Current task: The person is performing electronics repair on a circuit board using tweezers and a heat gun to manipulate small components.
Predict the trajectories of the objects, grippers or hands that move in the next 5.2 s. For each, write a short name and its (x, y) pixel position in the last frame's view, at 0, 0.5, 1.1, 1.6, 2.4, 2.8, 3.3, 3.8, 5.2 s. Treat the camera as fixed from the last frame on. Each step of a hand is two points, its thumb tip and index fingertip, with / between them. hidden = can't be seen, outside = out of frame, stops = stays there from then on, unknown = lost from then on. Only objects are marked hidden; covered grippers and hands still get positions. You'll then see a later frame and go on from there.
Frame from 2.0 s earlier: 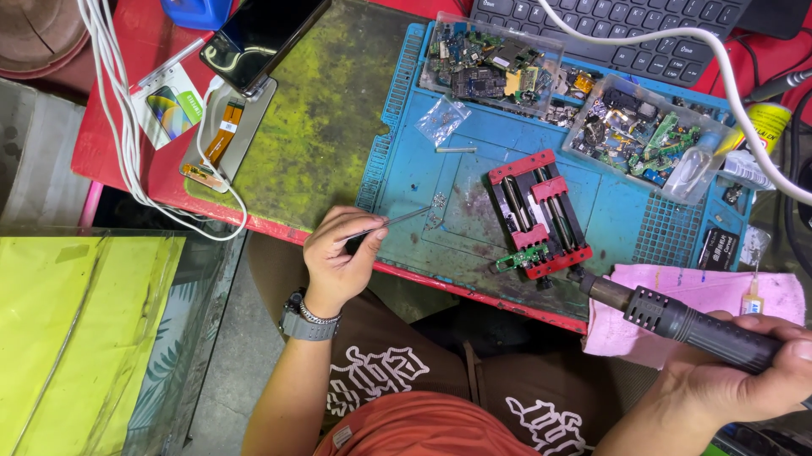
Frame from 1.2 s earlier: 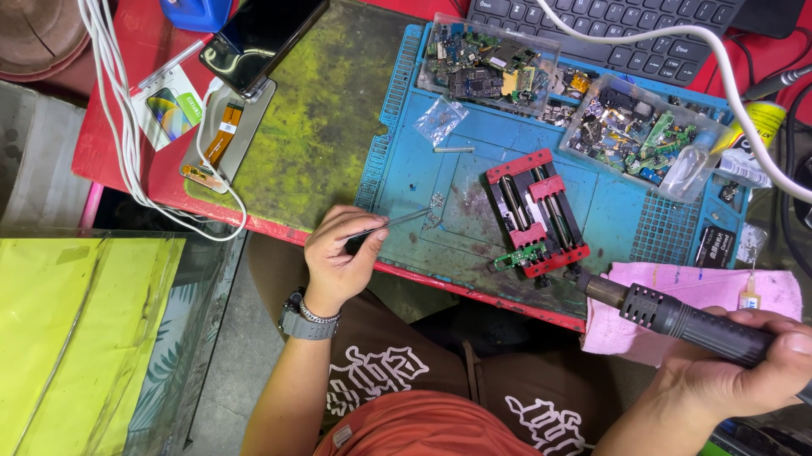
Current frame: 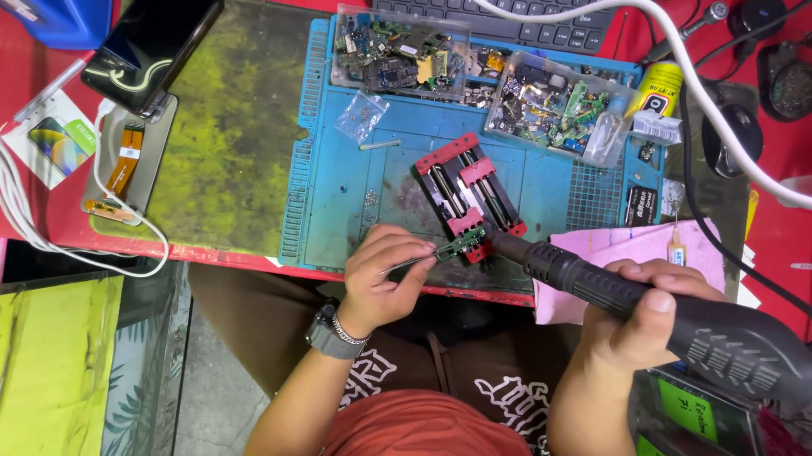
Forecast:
black hot air gun: (650, 308) (645, 299) (643, 298) (642, 303) (612, 332) (581, 347) (612, 329) (622, 319) (626, 304)
right hand: (658, 298)/(663, 283) (652, 287)/(659, 273) (647, 286)/(658, 272) (643, 287)/(653, 273) (607, 318)/(630, 306) (574, 338)/(594, 327) (606, 312)/(631, 301) (618, 300)/(639, 290) (617, 282)/(636, 273)

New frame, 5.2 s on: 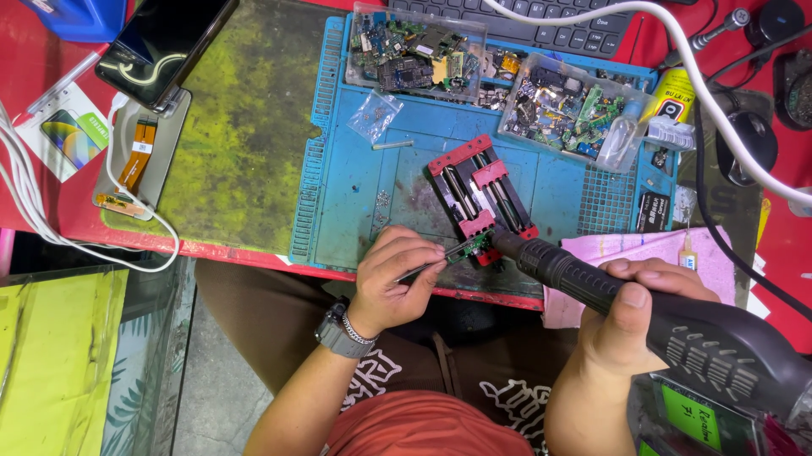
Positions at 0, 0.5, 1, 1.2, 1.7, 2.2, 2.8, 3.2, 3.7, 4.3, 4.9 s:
black hot air gun: (641, 312) (645, 311) (648, 314) (648, 314) (646, 311) (646, 306) (648, 314) (648, 315) (652, 309) (654, 308) (661, 307)
right hand: (633, 289)/(652, 280) (641, 289)/(659, 283) (643, 291)/(661, 285) (641, 291)/(661, 285) (640, 290)/(656, 282) (643, 285)/(659, 279) (643, 293)/(661, 284) (645, 295)/(665, 287) (650, 290)/(670, 283) (653, 289)/(671, 280) (662, 287)/(681, 284)

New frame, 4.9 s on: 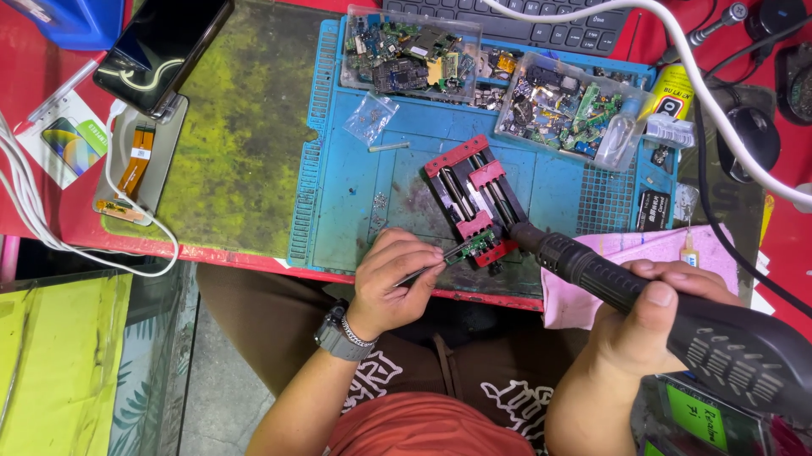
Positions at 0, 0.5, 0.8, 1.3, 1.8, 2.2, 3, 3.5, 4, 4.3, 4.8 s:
black hot air gun: (660, 307) (681, 308) (682, 307) (680, 310) (676, 316) (692, 303) (673, 313) (679, 317) (679, 315) (671, 312) (668, 310)
metal tweezers: (436, 261) (436, 261) (437, 261) (438, 262) (435, 261) (322, 267) (389, 274) (405, 277) (403, 277) (336, 281) (331, 260)
left hand: (442, 264)/(441, 261) (443, 264)/(439, 261) (443, 265)/(442, 260) (443, 263)/(441, 259) (442, 264)/(438, 259) (343, 260)/(339, 260) (392, 277)/(388, 272) (406, 281)/(402, 276) (404, 283)/(399, 278) (358, 275)/(353, 271) (331, 264)/(329, 262)
right hand: (661, 287)/(681, 284) (734, 306)/(735, 292) (722, 303)/(720, 291) (719, 305)/(715, 294) (710, 307)/(707, 294) (790, 315)/(770, 298) (762, 321)/(733, 302) (761, 320)/(734, 307) (764, 320)/(734, 304) (757, 317)/(736, 298) (751, 315)/(733, 296)

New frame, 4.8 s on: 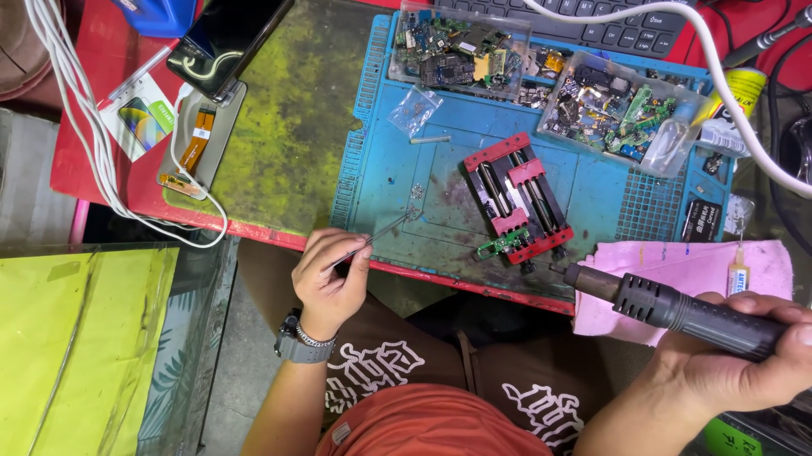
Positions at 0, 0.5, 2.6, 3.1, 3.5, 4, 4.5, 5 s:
metal tweezers: (368, 242) (360, 244) hidden hidden hidden (407, 274) hidden hidden

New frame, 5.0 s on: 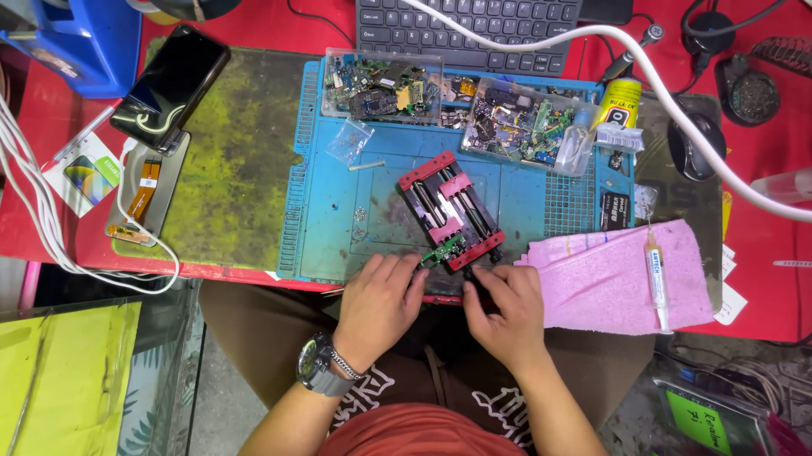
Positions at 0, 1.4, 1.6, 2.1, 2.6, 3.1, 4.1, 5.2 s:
metal tweezers: hidden hidden hidden hidden (254, 129) (328, 122) (470, 107) (479, 101)
small green circuit board: (443, 252) (444, 256) (443, 256) (434, 245) (360, 70) stops
left hand: (426, 273)/(420, 260) (424, 274)/(417, 253) (425, 275)/(419, 255) (411, 263)/(409, 247) (345, 96)/(329, 79) (396, 239)/(432, 214) (457, 102)/(457, 103) (465, 97)/(461, 95)
right hand: (471, 283)/(472, 271) (474, 279)/(472, 277) (474, 279)/(472, 277) (475, 280)/(473, 279) (469, 288)/(472, 284) (478, 289)/(479, 285) (548, 260)/(546, 260) (548, 259)/(546, 259)

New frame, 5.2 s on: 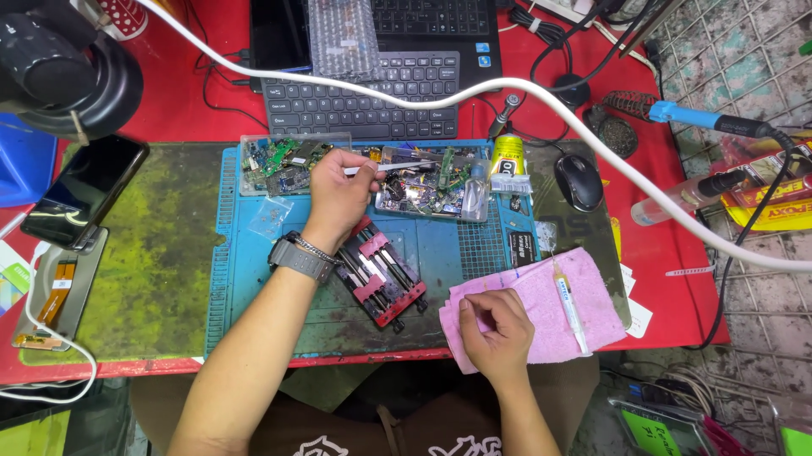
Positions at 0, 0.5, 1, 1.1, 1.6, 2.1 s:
metal tweezers: (387, 167) (376, 168) (367, 169) (367, 170) (379, 183) (400, 188)
left hand: (374, 165)/(370, 164) (361, 165)/(355, 165) (353, 165)/(347, 165) (352, 165)/(347, 165) (363, 179)/(359, 178) (388, 183)/(385, 183)

